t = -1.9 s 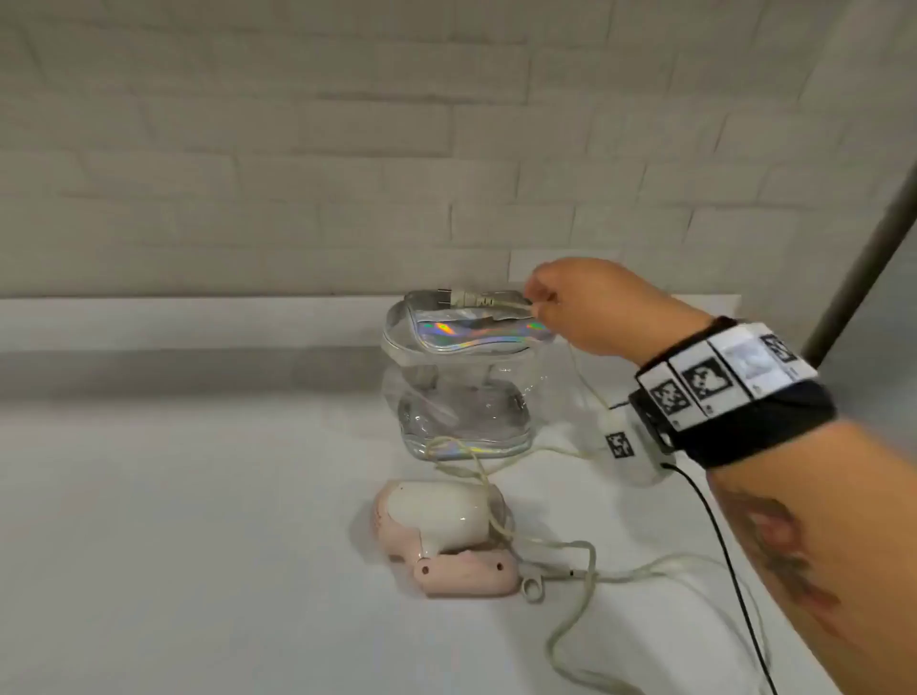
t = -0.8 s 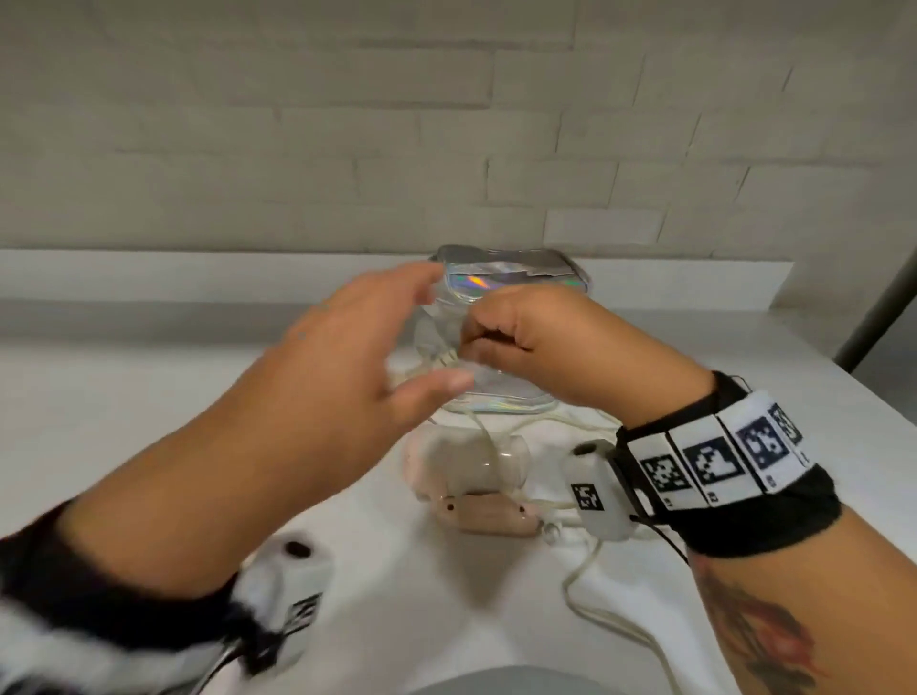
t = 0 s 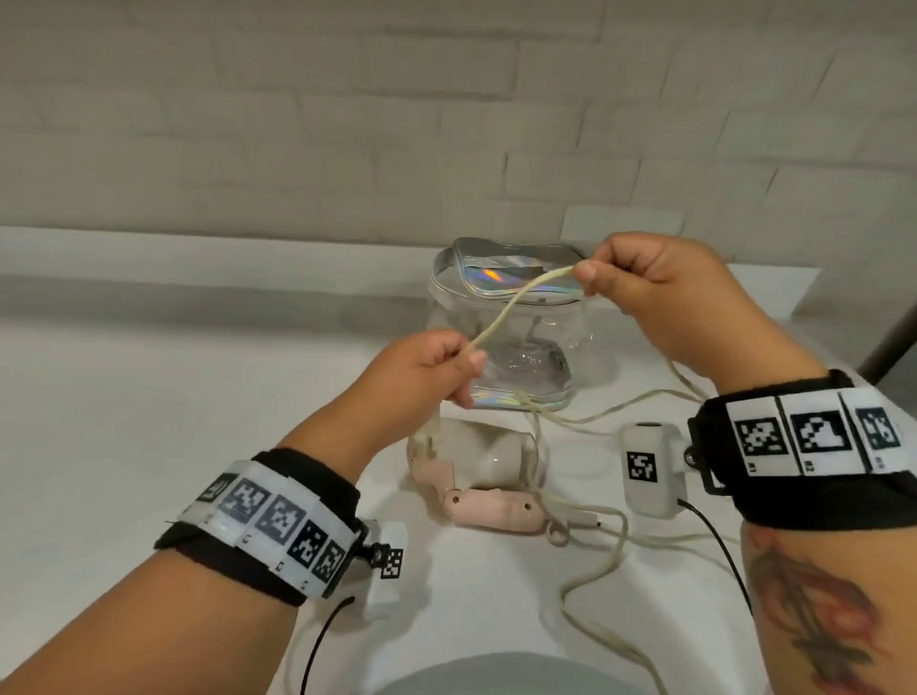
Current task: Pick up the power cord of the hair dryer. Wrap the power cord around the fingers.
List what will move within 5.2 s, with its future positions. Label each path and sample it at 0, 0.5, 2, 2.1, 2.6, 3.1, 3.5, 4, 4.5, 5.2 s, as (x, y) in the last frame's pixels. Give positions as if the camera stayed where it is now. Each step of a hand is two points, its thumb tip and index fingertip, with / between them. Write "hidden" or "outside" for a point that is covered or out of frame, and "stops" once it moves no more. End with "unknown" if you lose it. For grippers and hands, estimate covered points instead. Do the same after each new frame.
cream power cord with plug: (523, 294) (533, 426) (482, 331) (479, 338) (469, 314) (466, 347) (221, 437) (447, 307) (301, 370) (228, 424)
left hand: (480, 354)/(479, 378) (513, 322)/(510, 354) (425, 352)/(434, 375) (454, 362)/(465, 357) (433, 314)/(443, 342) (410, 360)/(417, 380) (466, 332)/(482, 353) (364, 328)/(381, 358) (477, 343)/(478, 361) (499, 367)/(507, 331)
right hand: (576, 263)/(586, 293) (512, 301)/(538, 330) (529, 310)/(576, 334) (514, 318)/(559, 338) (497, 314)/(548, 338) (514, 305)/(565, 321) (453, 317)/(493, 329) (528, 296)/(556, 318) (469, 327)/(502, 340) (490, 350)/(503, 365)

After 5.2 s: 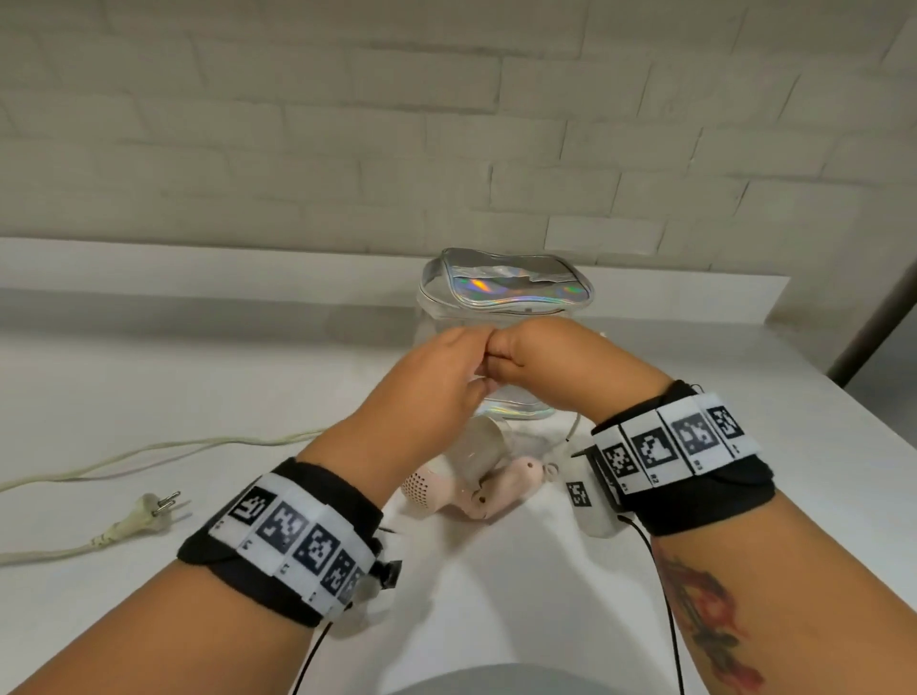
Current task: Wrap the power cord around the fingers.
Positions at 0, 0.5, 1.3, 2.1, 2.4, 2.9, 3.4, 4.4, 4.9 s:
pink and white hair dryer: (473, 470) (473, 470) (473, 470) (473, 470) (438, 529) (430, 476) (504, 467) (462, 466) (466, 495)
cream power cord with plug: (215, 440) (464, 304) (469, 322) (452, 319) (491, 313) (546, 323) (507, 291) (521, 352) (522, 361)
left hand: (489, 378)/(496, 341) (380, 303)/(384, 327) (388, 288)/(402, 315) (600, 448)/(607, 426) (589, 474)/(561, 536) (564, 332)/(560, 377) (551, 312)/(565, 257) (525, 311)/(553, 330) (576, 417)/(641, 393)
right hand: (480, 361)/(493, 376) (546, 314)/(565, 345) (519, 342)/(550, 377) (509, 295)/(494, 314) (572, 294)/(541, 285) (540, 377)/(544, 390) (545, 330)/(532, 360) (536, 363)/(544, 377) (486, 322)/(488, 342)

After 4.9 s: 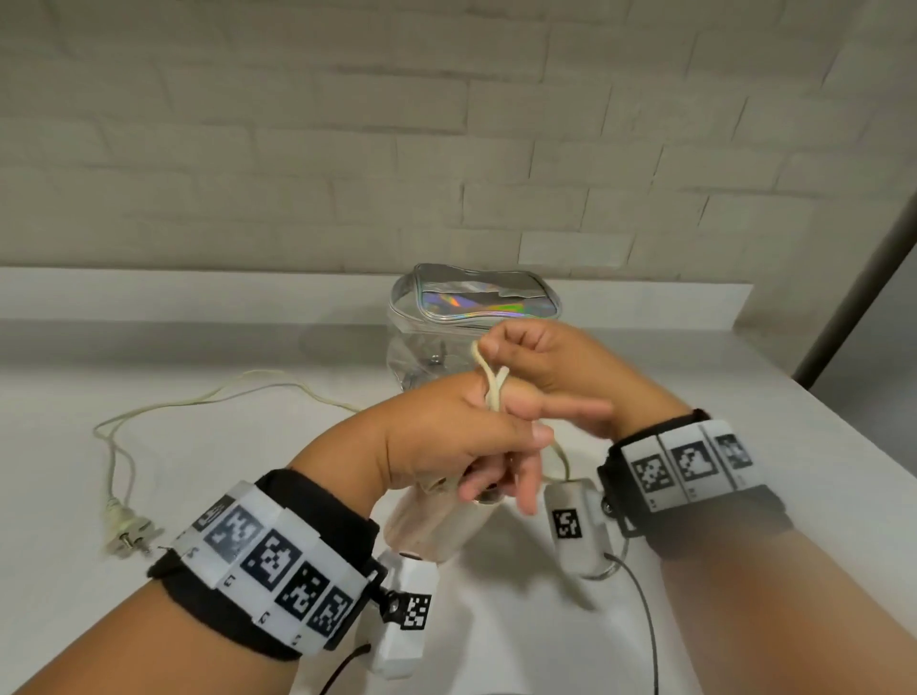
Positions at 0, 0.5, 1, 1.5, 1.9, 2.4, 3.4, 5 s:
pink and white hair dryer: (438, 522) (427, 487) (426, 483) (435, 524) (434, 498) (414, 488) (413, 494) (406, 483)
cream power cord with plug: (493, 381) (399, 324) (385, 321) (490, 379) (417, 359) (395, 321) (374, 329) (386, 320)
left hand: (548, 435)/(609, 409) (453, 311)/(409, 245) (435, 312)/(445, 269) (538, 395)/(571, 454) (416, 295)/(432, 264) (436, 294)/(471, 289) (404, 295)/(415, 265) (436, 303)/(421, 257)
right hand: (457, 343)/(460, 362) (466, 411)/(455, 425) (529, 407)/(524, 428) (485, 330)/(505, 364) (444, 427)/(468, 452) (493, 363)/(500, 374) (481, 423)/(503, 454) (469, 418)/(489, 432)

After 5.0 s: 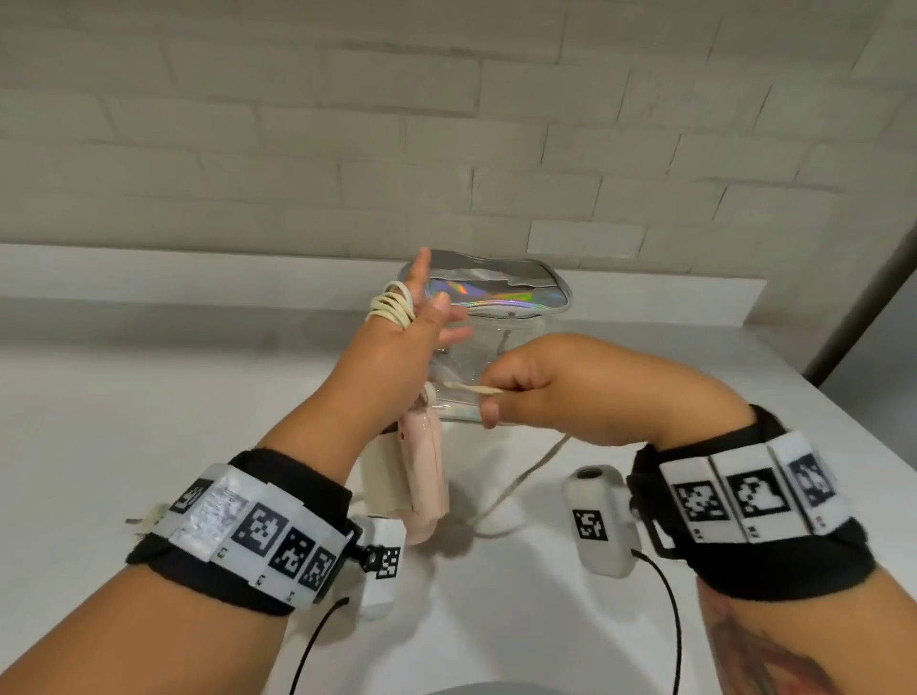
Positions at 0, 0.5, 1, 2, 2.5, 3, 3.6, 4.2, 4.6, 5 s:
pink and white hair dryer: (408, 473) (410, 517) (415, 497) (405, 496) (404, 495) (404, 480) (394, 478) (387, 460) (445, 479) (446, 484)
cream power cord with plug: (393, 305) (485, 375) (429, 337) (461, 346) (448, 348) (443, 335) (458, 361) (466, 354) (476, 354) (462, 356)
left hand: (444, 289)/(430, 242) (543, 406)/(573, 410) (485, 326)/(465, 258) (523, 356)/(528, 391) (497, 361)/(537, 312) (489, 333)/(509, 363) (493, 415)/(500, 434) (480, 359)/(483, 327) (470, 321)/(485, 324) (459, 321)/(478, 312)
right hand: (476, 409)/(496, 424) (531, 257)/(536, 268) (453, 400)/(445, 435) (516, 279)/(518, 288) (465, 385)/(442, 387) (504, 375)/(473, 377) (470, 327)/(440, 336) (492, 320)/(480, 325) (508, 309)/(500, 341) (488, 337)/(476, 332)

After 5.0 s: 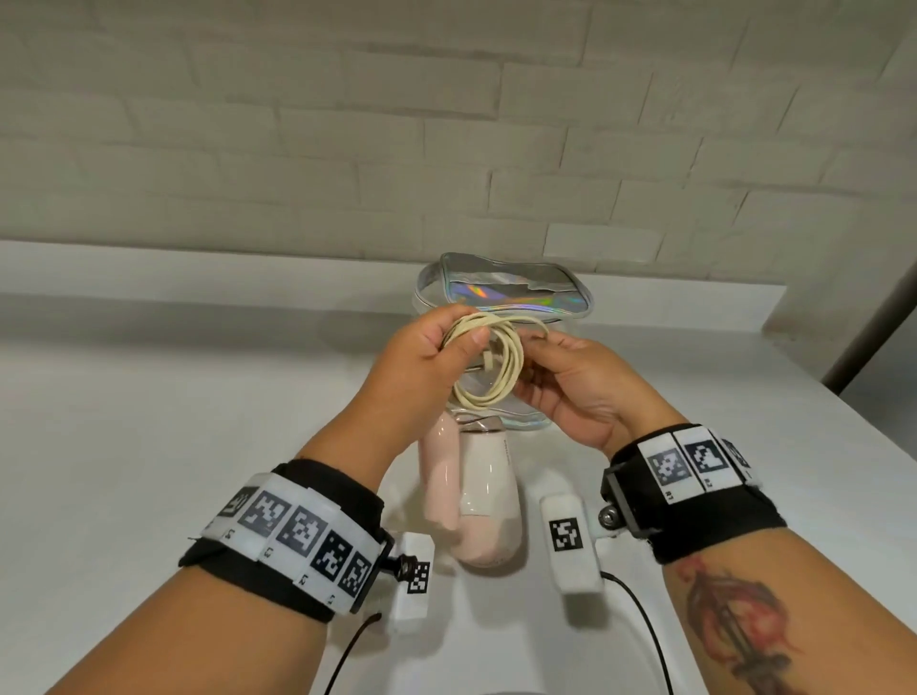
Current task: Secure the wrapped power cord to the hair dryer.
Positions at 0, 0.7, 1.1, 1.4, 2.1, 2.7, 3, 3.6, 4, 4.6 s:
pink and white hair dryer: (470, 490) (482, 510) (490, 500) (482, 496) (503, 517) (498, 517) (484, 530) (490, 534) (490, 535) (497, 537)
cream power cord with plug: (486, 361) (484, 371) (466, 367) (452, 371) (487, 376) (492, 379) (488, 376) (505, 358) (485, 371) (477, 370)
left hand: (484, 326)/(503, 317) (475, 327)/(487, 334) (457, 316)/(458, 323) (461, 337)/(443, 329) (469, 338)/(475, 346) (481, 339)/(482, 344) (473, 335)/(478, 334) (504, 367)/(506, 329) (495, 382)/(487, 347) (505, 398)/(460, 312)
right hand: (511, 342)/(499, 337) (483, 377)/(465, 352) (474, 408)/(466, 347) (466, 381)/(432, 355) (522, 366)/(517, 367) (503, 398)/(476, 384) (491, 385)/(479, 367) (510, 356)/(494, 337) (545, 338)/(530, 318) (470, 381)/(465, 347)

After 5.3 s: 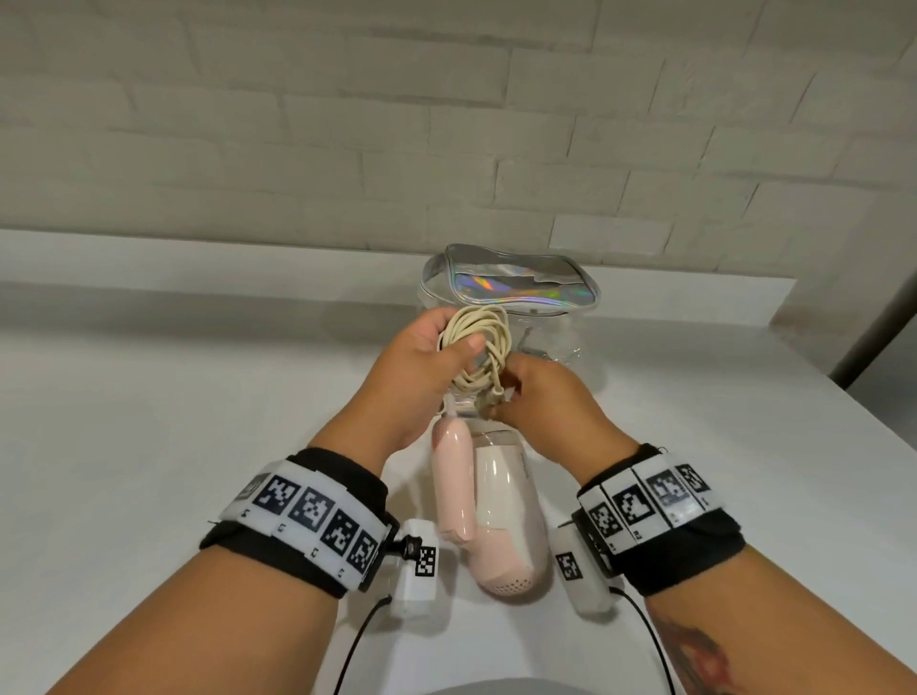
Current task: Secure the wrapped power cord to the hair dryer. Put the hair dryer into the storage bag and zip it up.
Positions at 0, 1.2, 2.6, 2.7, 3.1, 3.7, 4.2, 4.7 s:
pink and white hair dryer: (487, 502) (477, 464) hidden hidden hidden (484, 389) (489, 368) (489, 368)
cream power cord with plug: (477, 351) (483, 322) (550, 288) (514, 304) (533, 326) (533, 357) hidden hidden
clear storage bag with holographic lid: (510, 324) (510, 324) (504, 366) (502, 368) (507, 363) (511, 363) (516, 356) (498, 364)
left hand: (479, 338)/(488, 321) (476, 350)/(488, 360) (502, 294)/(489, 285) (487, 306)/(473, 306) (509, 345)/(491, 316) (514, 388)/(490, 373) (550, 311)/(538, 332) (474, 298)/(471, 273)
right hand: (480, 410)/(483, 383) (480, 358)/(473, 298) (591, 218)/(591, 206) (591, 217)/(590, 208) (539, 241)/(533, 227) (535, 254)/(530, 240) (527, 298)/(511, 288) (572, 291)/(570, 278)

